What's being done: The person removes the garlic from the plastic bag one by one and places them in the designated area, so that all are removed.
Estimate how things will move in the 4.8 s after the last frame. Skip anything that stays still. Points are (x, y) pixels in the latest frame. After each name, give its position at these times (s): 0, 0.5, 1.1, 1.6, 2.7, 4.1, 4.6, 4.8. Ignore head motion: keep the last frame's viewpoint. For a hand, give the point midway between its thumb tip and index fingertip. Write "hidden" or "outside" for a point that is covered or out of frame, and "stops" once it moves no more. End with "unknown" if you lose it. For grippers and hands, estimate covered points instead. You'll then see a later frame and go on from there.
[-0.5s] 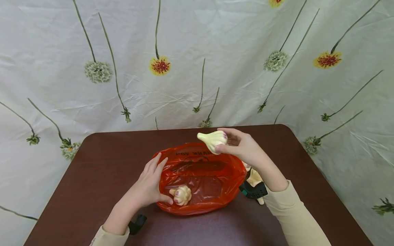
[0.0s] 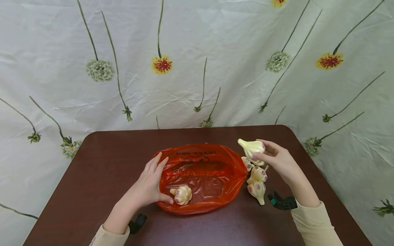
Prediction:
white garlic bulb with purple streaks: (254, 149) (277, 176) (271, 192) (270, 189) stops
white garlic bulb with purple streaks: (182, 195) (182, 195) (182, 195) (182, 195) (182, 195) (181, 197) (182, 191) (185, 183)
right hand: (246, 146) (269, 171) (264, 188) (262, 171) (191, 156) (172, 198) (172, 192) (174, 183)

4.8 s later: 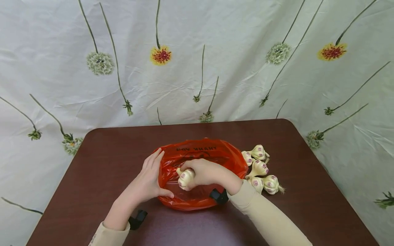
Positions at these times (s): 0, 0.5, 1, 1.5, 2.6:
white garlic bulb with purple streaks: (187, 179) (216, 160) (265, 158) (284, 166) (275, 174)
right hand: (176, 179) (205, 159) (255, 157) (273, 163) unknown

